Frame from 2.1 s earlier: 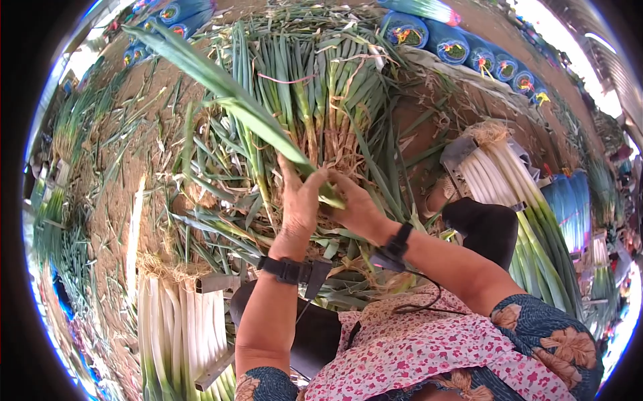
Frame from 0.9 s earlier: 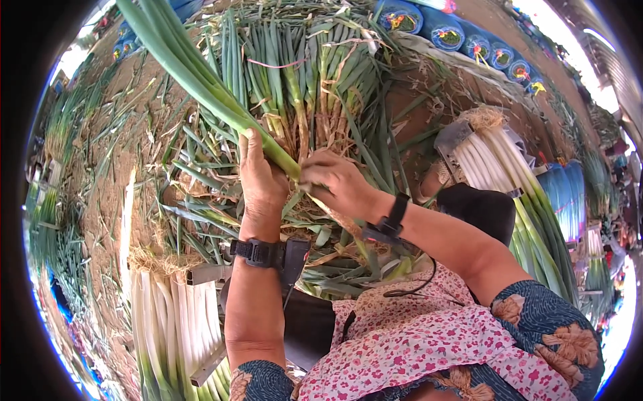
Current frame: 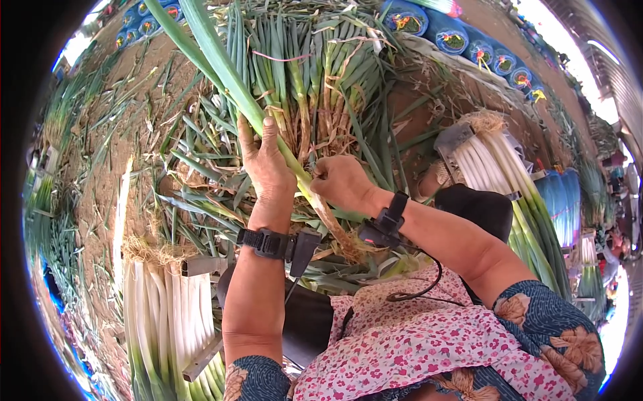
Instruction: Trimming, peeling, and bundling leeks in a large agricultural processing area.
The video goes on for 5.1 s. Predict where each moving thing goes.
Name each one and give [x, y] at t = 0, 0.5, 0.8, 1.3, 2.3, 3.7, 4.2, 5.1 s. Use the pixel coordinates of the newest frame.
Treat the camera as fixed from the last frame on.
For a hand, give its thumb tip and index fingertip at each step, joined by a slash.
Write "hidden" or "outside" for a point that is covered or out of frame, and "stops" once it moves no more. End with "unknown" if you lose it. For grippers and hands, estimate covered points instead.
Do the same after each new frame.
leek with green leaves and white stalk: [273, 138] [235, 149] [236, 146] [267, 150] [259, 140] [229, 150] [241, 148] [206, 148]
left hand: [266, 118]/[246, 113] [192, 124]/[207, 120] [199, 124]/[221, 118] [228, 115]/[257, 110] [235, 113]/[243, 112] [200, 115]/[202, 117] [214, 112]/[219, 108] [172, 132]/[188, 125]
right hand: [317, 183]/[323, 177] [358, 199]/[354, 196] [375, 220]/[372, 208] [324, 191]/[328, 191] [315, 192]/[314, 176] [324, 208]/[325, 198] [316, 208]/[317, 202] [362, 209]/[346, 226]

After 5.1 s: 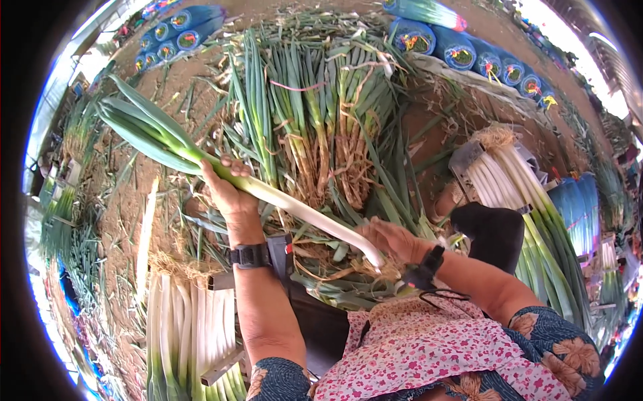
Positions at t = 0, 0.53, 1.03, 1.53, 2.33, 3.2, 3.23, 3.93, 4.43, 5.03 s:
leek with green leaves and white stalk: [231, 176] [237, 184] [331, 233] [333, 64] [577, 220] [546, 235] [546, 235] [540, 201] hidden hidden
leek with curved white stalk: [320, 130] [320, 130] [320, 130] [320, 130] [320, 130] [320, 130] [320, 130] [320, 130] [320, 122] [353, 118]
left hand: [200, 162]/[214, 156] [203, 174]/[221, 165] [308, 90]/[326, 85] [292, 63]/[293, 64] [471, 218]/[473, 212] [355, 235]/[357, 238] [354, 236]/[356, 238] [365, 177]/[364, 178] [375, 183]/[370, 183] [352, 149]/[344, 148]
right hand: [375, 229]/[360, 246] [395, 263]/[383, 242] [414, 258]/[417, 258] [397, 184]/[378, 156] [579, 238]/[578, 208] [549, 256]/[554, 235] [549, 256]/[554, 236] [529, 208]/[537, 205] [320, 160]/[332, 162] [361, 169]/[364, 169]

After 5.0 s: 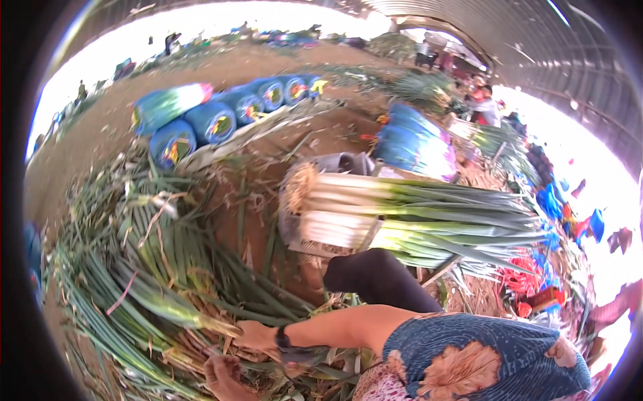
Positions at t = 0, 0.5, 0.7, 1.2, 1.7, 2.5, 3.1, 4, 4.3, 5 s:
leek with curved white stalk: [186, 315] [216, 376] [214, 381] [233, 395] outside [224, 374] [168, 392] outside outside outside
left hand: [216, 361]/[209, 354] [180, 377]/[187, 354] [185, 381]/[187, 361] [222, 377]/[212, 360] [198, 391]/[169, 385] [211, 365]/[211, 350] [162, 392]/[161, 390] [178, 390]/[183, 373] [183, 385]/[182, 370] outside/[161, 400]
right hand: [235, 340]/[236, 334] [303, 380]/[288, 367] [277, 384]/[260, 370] [246, 355]/[240, 356] [309, 342]/[304, 325] [242, 379]/[232, 363] [345, 344]/[342, 337] outside/[231, 391] [218, 385]/[207, 377] [299, 379]/[280, 361]

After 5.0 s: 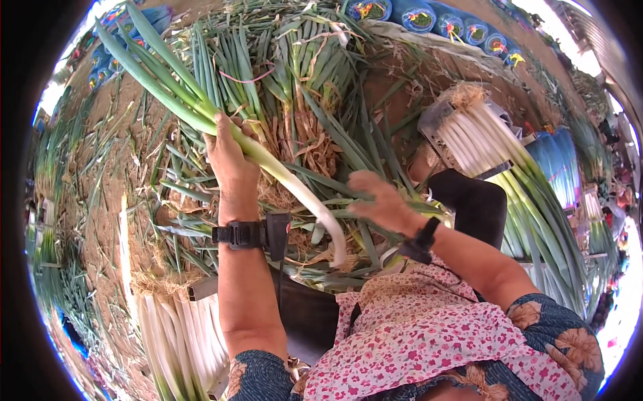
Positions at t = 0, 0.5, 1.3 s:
leek with curved white stalk: [236, 137] [269, 131] [239, 124]
left hand: [215, 118]/[224, 116] [255, 116]/[272, 108] [238, 112]/[242, 110]
right hand: [352, 206]/[354, 179] [311, 193]/[317, 181] [365, 228]/[367, 221]

